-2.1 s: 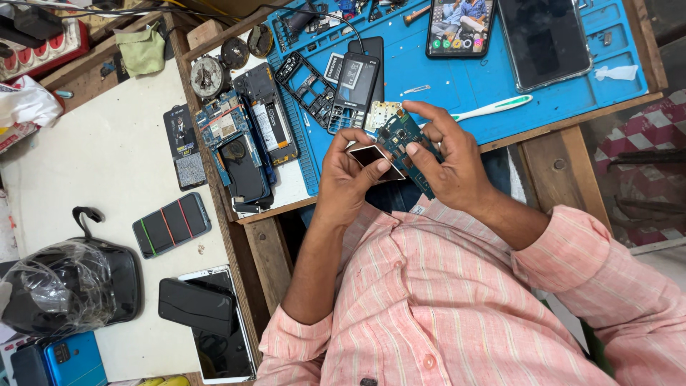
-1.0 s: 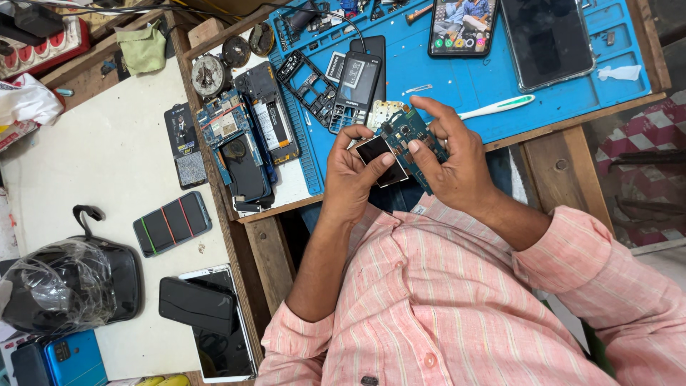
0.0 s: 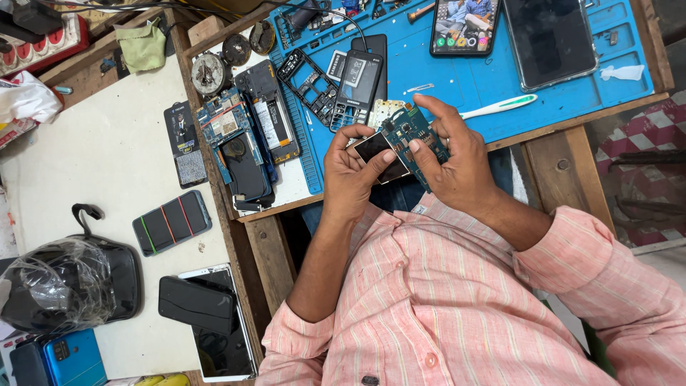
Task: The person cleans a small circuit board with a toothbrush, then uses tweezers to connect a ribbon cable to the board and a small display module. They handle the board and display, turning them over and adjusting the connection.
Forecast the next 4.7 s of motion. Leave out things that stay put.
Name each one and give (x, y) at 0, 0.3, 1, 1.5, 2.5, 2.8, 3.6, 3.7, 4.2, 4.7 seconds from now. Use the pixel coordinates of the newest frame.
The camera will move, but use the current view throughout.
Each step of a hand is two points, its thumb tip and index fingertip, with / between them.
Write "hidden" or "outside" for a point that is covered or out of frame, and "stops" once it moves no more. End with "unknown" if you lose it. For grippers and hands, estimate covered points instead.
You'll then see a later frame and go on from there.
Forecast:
right hand: (413, 142)/(419, 96) (413, 142)/(419, 96) (409, 144)/(415, 98) (409, 144)/(415, 98) (407, 146)/(413, 101) (406, 148)/(411, 103) (401, 152)/(409, 107) (402, 151)/(408, 106) (409, 148)/(408, 103) (410, 154)/(409, 107)

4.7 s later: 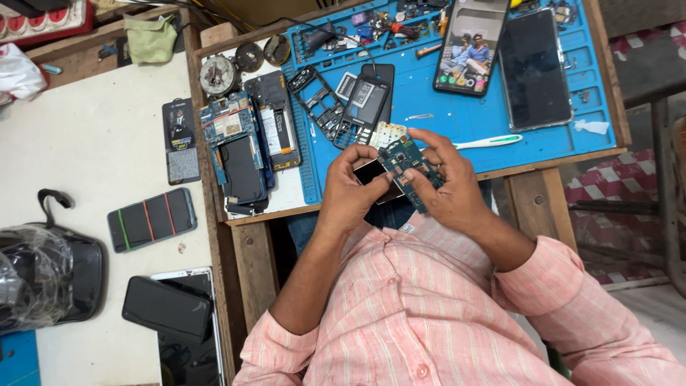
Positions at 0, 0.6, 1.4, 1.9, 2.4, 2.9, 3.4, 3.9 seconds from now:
left hand: (391, 174)/(381, 158) (395, 174)/(382, 159) (396, 172)/(385, 155) (401, 171)/(385, 158) (396, 171)/(385, 158) (391, 179)/(388, 142) (370, 159)/(393, 126) (349, 162)/(374, 109)
right hand: (409, 174)/(414, 131) (406, 174)/(414, 131) (408, 171)/(415, 129) (407, 173)/(414, 130) (409, 174)/(414, 131) (415, 170)/(416, 128) (402, 180)/(407, 146) (393, 192)/(393, 148)

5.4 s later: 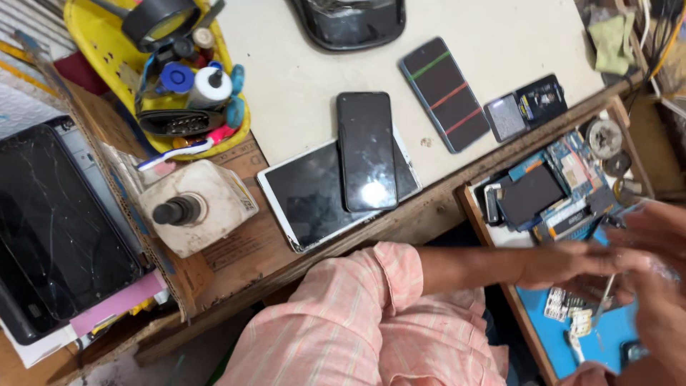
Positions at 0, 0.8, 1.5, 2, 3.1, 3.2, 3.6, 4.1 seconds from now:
blue-green circuit board with small display: (608, 289) (629, 284) (649, 278) outside outside stops
metal tweezers: hidden (301, 128) outside outside outside outside outside outside
left hand: (625, 263)/(645, 272) (555, 286)/(567, 292) (669, 248)/(679, 274) outside outside outside outside outside

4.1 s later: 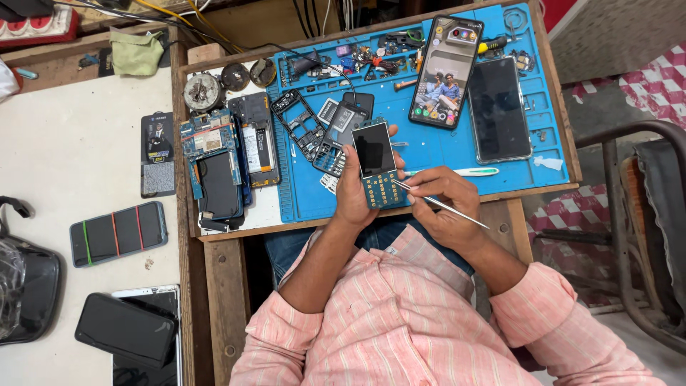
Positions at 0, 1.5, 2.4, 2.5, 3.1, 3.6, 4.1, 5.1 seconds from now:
blue-green circuit board with small display: (377, 164) (377, 163) (267, 160) (276, 155) (305, 168) (315, 170) (341, 175) (342, 169)
metal tweezers: (441, 204) (437, 202) (336, 117) (337, 112) (401, 87) (375, 131) (402, 158) (434, 191)
Samsung phone battery: (336, 115) (336, 115) hidden hidden (348, 83) (348, 108) (359, 128) (382, 171)
left hand: (343, 147)/(392, 130) (341, 145)/(389, 129) (235, 156)/(261, 128) (256, 149)/(272, 134) (303, 157)/(310, 151) (275, 150)/(314, 133) (298, 142)/(356, 133) (350, 173)/(347, 129)
right hand: (412, 196)/(416, 192) (407, 192)/(413, 190) (330, 121)/(335, 106) (330, 118)/(334, 100) (355, 84)/(354, 70) (350, 113)/(348, 100) (380, 133)/(391, 123) (395, 173)/(389, 162)

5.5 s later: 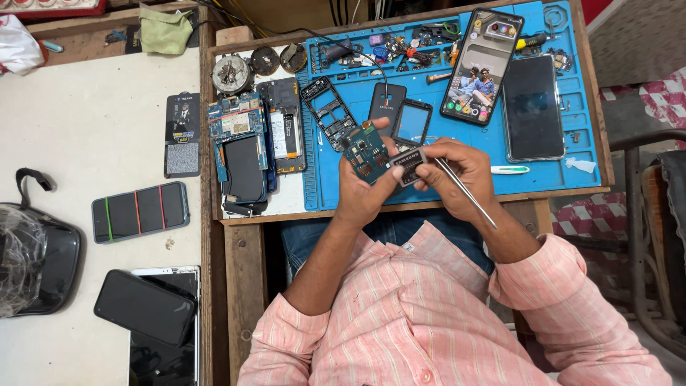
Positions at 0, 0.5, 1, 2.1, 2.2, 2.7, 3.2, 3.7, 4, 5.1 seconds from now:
blue-green circuit board with small display: (370, 155) (373, 163) (388, 166) (387, 168) (387, 168) (387, 168) (387, 166) (404, 168) (423, 170) (444, 153)
metal tweezers: (464, 190) (457, 179) (455, 188) (434, 203) (435, 203) (434, 204) (432, 202) (437, 209) (459, 202) (477, 194)
Samsung phone battery: (408, 166) (407, 166) (406, 177) (392, 183) (393, 183) (393, 183) (392, 180) (404, 185) (420, 187) hidden
left hand: (400, 168)/(382, 122) (396, 160)/(383, 124) (413, 175)/(397, 128) (407, 180)/(404, 136) (406, 180)/(404, 136) (409, 180)/(404, 139) (406, 176)/(404, 138) (417, 181)/(413, 135) (412, 176)/(436, 145) (434, 178)/(442, 137)
right hand: (420, 167)/(416, 152) (415, 191)/(420, 138) (418, 203)/(415, 150) (404, 196)/(404, 164) (404, 196)/(404, 164) (402, 198)/(405, 165) (403, 195)/(404, 163) (410, 193)/(414, 165) (416, 195)/(441, 158) (444, 194)/(444, 141)

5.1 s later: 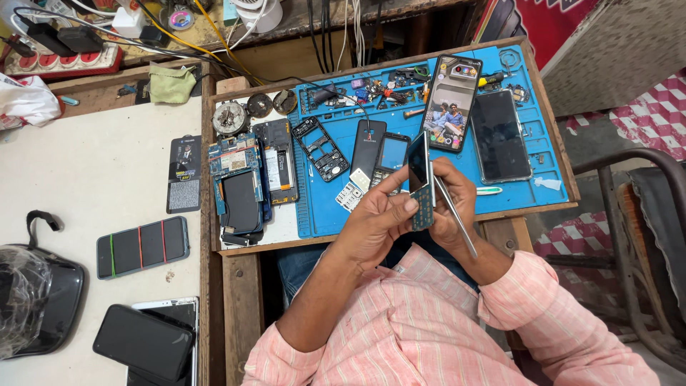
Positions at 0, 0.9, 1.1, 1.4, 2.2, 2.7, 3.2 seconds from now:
blue-green circuit board with small display: (421, 180) (407, 189) (393, 186) (369, 191) stops
metal tweezers: (454, 214) (446, 216) (435, 212) (453, 215) (427, 234) (421, 233) (421, 233)
left hand: (414, 202)/(420, 167) (402, 211)/(392, 164) (391, 207)/(373, 163) (373, 210)/(335, 158) (377, 215)/(343, 166) stops
right hand: (424, 216)/(421, 170) (405, 220)/(403, 177) (399, 218)/(393, 174) (423, 200)/(414, 177) (406, 224)/(407, 216) (404, 225)/(403, 216) (403, 225)/(402, 216)

